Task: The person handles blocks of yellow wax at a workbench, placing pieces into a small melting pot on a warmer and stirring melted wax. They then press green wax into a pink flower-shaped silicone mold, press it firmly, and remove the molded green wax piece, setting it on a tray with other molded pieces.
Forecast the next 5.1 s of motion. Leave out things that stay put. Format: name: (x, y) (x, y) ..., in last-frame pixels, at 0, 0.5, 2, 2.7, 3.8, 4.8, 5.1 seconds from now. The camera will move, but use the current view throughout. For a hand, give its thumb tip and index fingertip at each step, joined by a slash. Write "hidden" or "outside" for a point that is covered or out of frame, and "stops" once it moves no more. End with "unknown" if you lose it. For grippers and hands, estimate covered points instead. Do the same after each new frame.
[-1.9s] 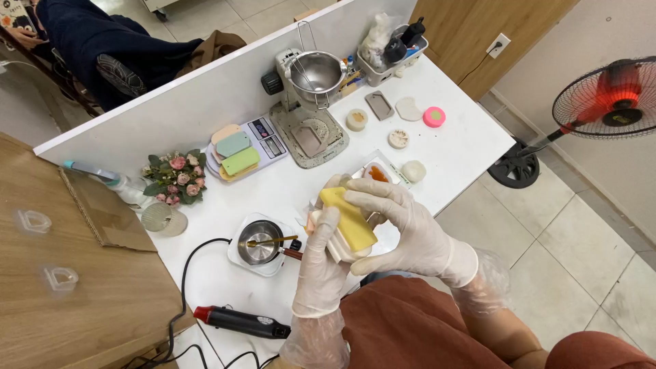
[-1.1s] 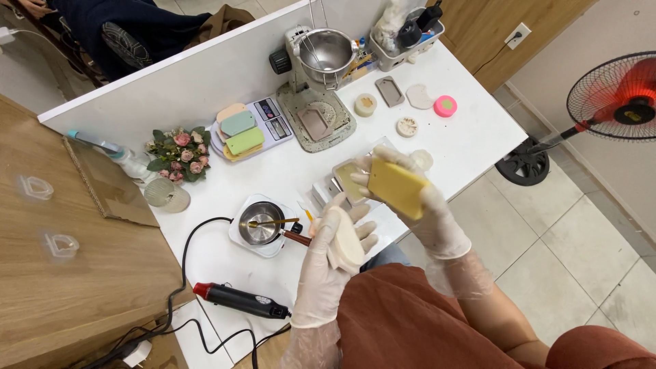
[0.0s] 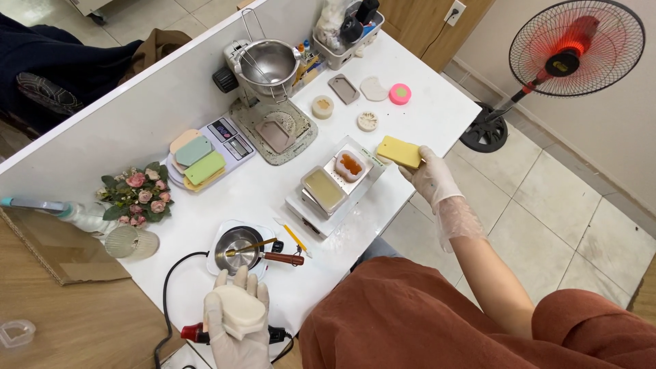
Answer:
yellow wax tablet: (399, 153) (399, 170) (382, 165) stops
stack of white and peach wax tablets: (240, 311) (238, 311) (334, 291) (337, 285) (347, 272) (249, 235) (232, 233)
left hand: (208, 297)/(222, 276) (206, 299)/(220, 279) (314, 256)/(321, 239) (301, 254)/(331, 233) (320, 251)/(340, 231) (237, 232)/(259, 217) (239, 232)/(247, 219)
right hand: (423, 147)/(413, 148) (417, 175)/(408, 175) (348, 320)/(301, 256) (350, 318)/(317, 242) (349, 307)/(326, 237) (266, 260)/(239, 228) (257, 251)/(230, 239)

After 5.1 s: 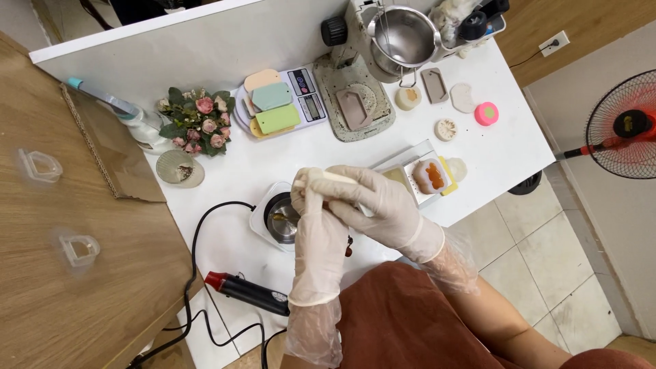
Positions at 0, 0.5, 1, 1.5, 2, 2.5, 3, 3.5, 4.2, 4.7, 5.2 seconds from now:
yellow wax tablet: (449, 176) (449, 176) (449, 176) (449, 176) (449, 176) (449, 176) (449, 176) (449, 176) (444, 166) (546, 168) (399, 243)
stack of white and peach wax tablets: (330, 184) (347, 207) (367, 217) (334, 197) (308, 71) (276, 69) (262, 72) (271, 79) stops
left hand: (310, 182)/(315, 171) (357, 230)/(311, 165) (372, 250)/(354, 197) (346, 228)/(318, 179) (297, 220)/(257, 171) (288, 235)/(256, 202) (284, 234)/(253, 202) (278, 231)/(266, 206) (287, 260)/(278, 252) (295, 272)/(277, 261) (380, 248)/(375, 207)
right hand: (330, 210)/(317, 189) (366, 192)/(343, 185) (389, 211)/(365, 194) (354, 186)/(335, 179) (317, 64)/(316, 68) (280, 60)/(286, 60) (272, 66)/(287, 61) (396, 116)/(378, 108) (435, 177)/(446, 170) (555, 167)/(555, 166) (418, 204)/(399, 219)

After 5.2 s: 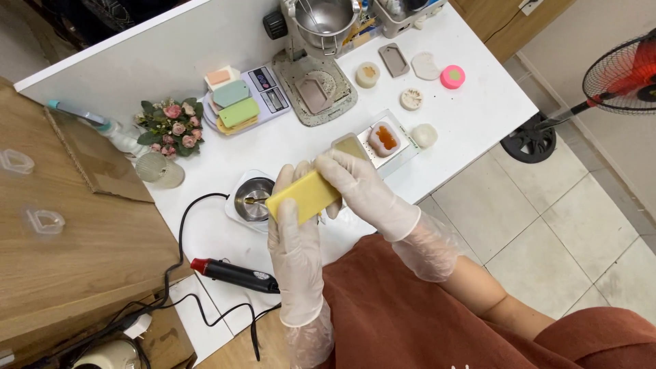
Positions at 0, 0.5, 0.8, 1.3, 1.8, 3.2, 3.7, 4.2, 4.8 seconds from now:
yellow wax tablet: (304, 196) (281, 223) (287, 228) (256, 255) (281, 225) (299, 202) (290, 213) (290, 208) (333, 194)
yellow wax half with hole: hidden hidden hidden hidden (272, 255) (275, 257) (277, 250) (262, 248) (194, 112)
left hand: (285, 202)/(287, 170) (291, 210)/(265, 180) (300, 215)/(285, 190) (258, 240)/(249, 224) (231, 243)/(259, 213) (249, 239)/(267, 221) (238, 236)/(264, 207) (246, 233)/(255, 216) (203, 102)/(198, 102)
right hand: (323, 160)/(315, 179) (275, 163)/(286, 199) (280, 161)/(284, 202) (231, 199)/(244, 230) (266, 210)/(272, 218) (308, 192)/(301, 192) (302, 212)/(294, 202) (298, 200)/(293, 198) (339, 184)/(333, 183)

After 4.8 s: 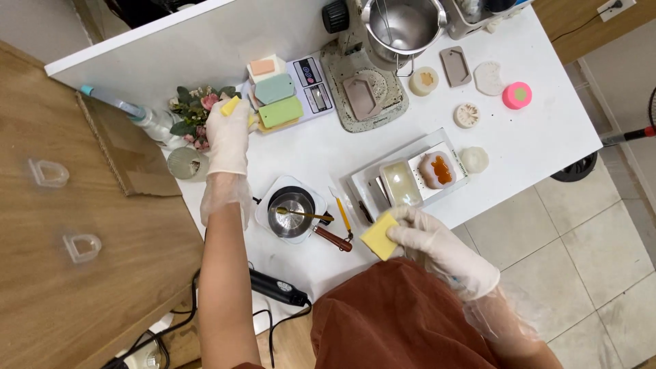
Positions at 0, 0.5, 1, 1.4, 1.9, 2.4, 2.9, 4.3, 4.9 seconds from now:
yellow wax tablet: (381, 236) (393, 230) (384, 223) (383, 218) (381, 201) (354, 232) hidden (277, 287) (279, 266)
yellow wax half with hole: (232, 106) (270, 91) (276, 101) (277, 113) stops
left hand: (245, 101)/(238, 97) (278, 86)/(267, 81) (284, 103)/(260, 82) (291, 109)/(247, 71) (328, 144)/(332, 142) (336, 227)/(352, 208) (311, 256)/(314, 225) (289, 267)/(271, 237) (292, 245)/(289, 228)
right hand: (393, 231)/(383, 224) (403, 226)/(398, 221) (394, 216)/(389, 213) (392, 213)/(387, 210) (392, 195)/(387, 195) (334, 219)/(341, 227) (310, 237)/(306, 236) (271, 265)/(283, 270) (279, 261)/(290, 261)

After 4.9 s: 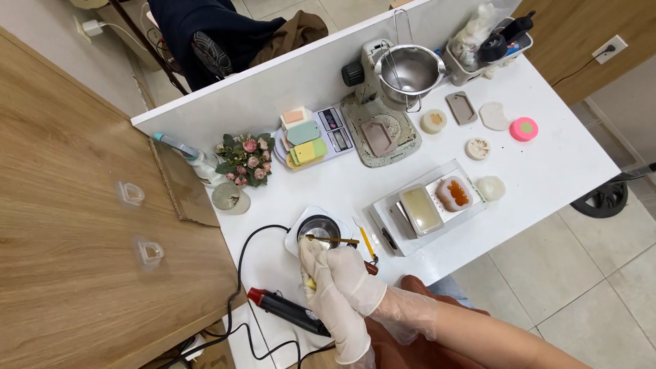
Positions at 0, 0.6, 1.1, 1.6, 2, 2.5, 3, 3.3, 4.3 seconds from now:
yellow wax tablet: (310, 281) (303, 291) (288, 318) stops
small yellow wax piece: hidden (333, 233) (323, 237) (321, 243) (320, 248) (318, 255) stops
thin gold stirring spoon: (332, 239) (332, 239) (332, 239) (332, 239) (332, 239) (328, 253) stops
left hand: (320, 261)/(316, 249) (276, 279)/(296, 250) (260, 309)/(276, 281) stops
right hand: (309, 275)/(318, 277) (326, 232)/(326, 234) (322, 241)/(318, 232) (321, 247)/(320, 239) (328, 237)/(327, 232) (348, 253)/(350, 247) (349, 245)/(351, 241) stops

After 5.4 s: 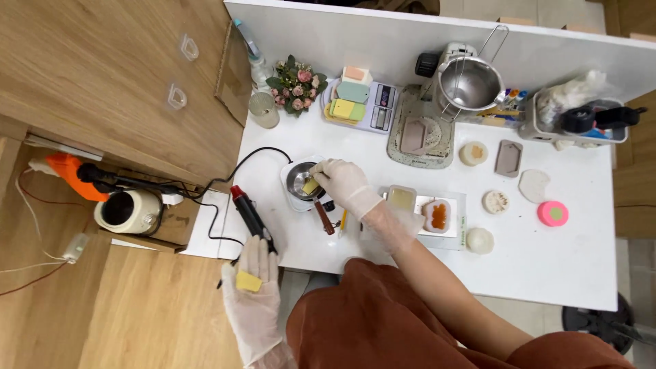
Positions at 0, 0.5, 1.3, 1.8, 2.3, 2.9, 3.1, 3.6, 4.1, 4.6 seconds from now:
yellow wax tablet: (248, 281) (254, 318) (232, 270) (225, 253) (224, 258) stops
thin gold stirring spoon: (311, 178) (304, 186) (294, 184) stops
left hand: (224, 265)/(249, 243) (222, 312)/(249, 279) (207, 256)/(239, 235) (201, 236)/(235, 221) (201, 242)/(234, 226) stops
right hand: (316, 173)/(315, 171) (307, 181)/(311, 179) (299, 176)/(301, 175) (308, 185)/(312, 182) (308, 178)/(313, 178) (305, 178)/(306, 177) (306, 173)/(309, 173) (307, 175)/(310, 175) (305, 178)/(306, 176) (303, 179)/(305, 179)

